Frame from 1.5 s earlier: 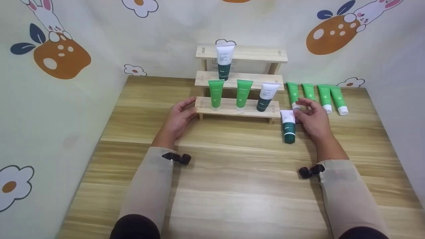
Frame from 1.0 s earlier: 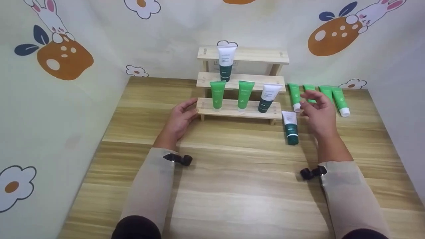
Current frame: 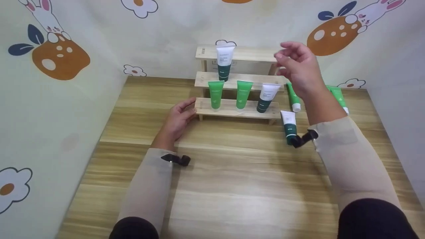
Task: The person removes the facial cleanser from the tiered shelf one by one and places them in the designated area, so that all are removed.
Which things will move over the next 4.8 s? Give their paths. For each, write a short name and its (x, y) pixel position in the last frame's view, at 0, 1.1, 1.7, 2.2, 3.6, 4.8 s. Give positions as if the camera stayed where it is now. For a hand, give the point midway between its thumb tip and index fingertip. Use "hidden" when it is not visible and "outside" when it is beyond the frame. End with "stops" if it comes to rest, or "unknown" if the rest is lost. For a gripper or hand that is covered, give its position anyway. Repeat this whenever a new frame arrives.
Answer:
white and dark green cleanser tube: (224, 64) (225, 64) (241, 65) (264, 67) (305, 104) (307, 128)
right hand: (276, 51) (227, 51) (244, 51) (269, 53) (313, 89) (310, 110)

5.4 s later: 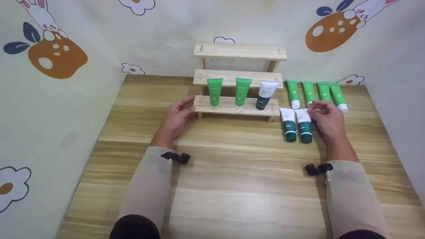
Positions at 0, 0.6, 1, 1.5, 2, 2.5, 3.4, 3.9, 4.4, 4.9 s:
white and dark green cleanser tube: (266, 96) (266, 96) (266, 96) (266, 96) (265, 95) (271, 96) (316, 101) (327, 110) (328, 118) (327, 122)
right hand: (307, 108) (313, 102) (297, 94) (284, 88) (274, 85) (280, 85) (329, 89) (339, 94) (337, 99) (335, 102)

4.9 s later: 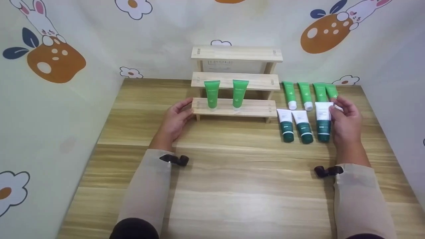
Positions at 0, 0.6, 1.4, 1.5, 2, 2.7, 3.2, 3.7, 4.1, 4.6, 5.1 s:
right hand: (331, 102) (325, 106) (324, 108) (324, 108) (324, 108) (321, 107) (322, 101) (289, 95) (265, 93) (248, 90) (241, 87)

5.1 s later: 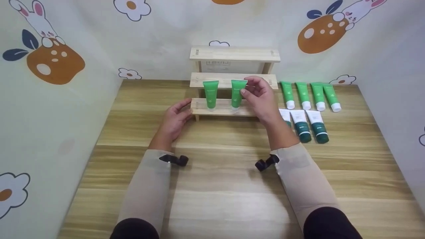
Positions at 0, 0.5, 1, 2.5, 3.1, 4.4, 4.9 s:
light green cleanser tube: (237, 94) (240, 96) (255, 96) (325, 102) (337, 111) (336, 125) (333, 127)
right hand: (240, 87) (243, 87) (259, 89) (336, 89) (348, 97) (341, 106) (335, 108)

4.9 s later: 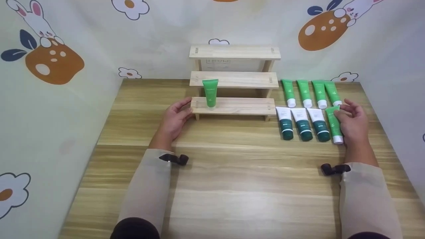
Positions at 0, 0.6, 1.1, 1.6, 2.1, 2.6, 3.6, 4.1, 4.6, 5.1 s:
light green cleanser tube: (211, 94) (211, 94) (211, 94) (211, 94) (211, 94) (211, 94) (210, 94) (219, 94) (244, 96) (265, 95)
right hand: (336, 106) (336, 107) (339, 101) (304, 96) (266, 97) (236, 96) (212, 87) (219, 87) (247, 87) (269, 86)

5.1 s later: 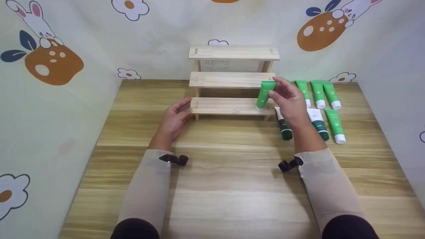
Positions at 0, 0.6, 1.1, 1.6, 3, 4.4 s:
light green cleanser tube: (264, 96) (306, 97) (335, 101) (355, 105) (350, 125) (362, 132)
right hand: (269, 86) (316, 81) (346, 85) (367, 89) (353, 105) (322, 85)

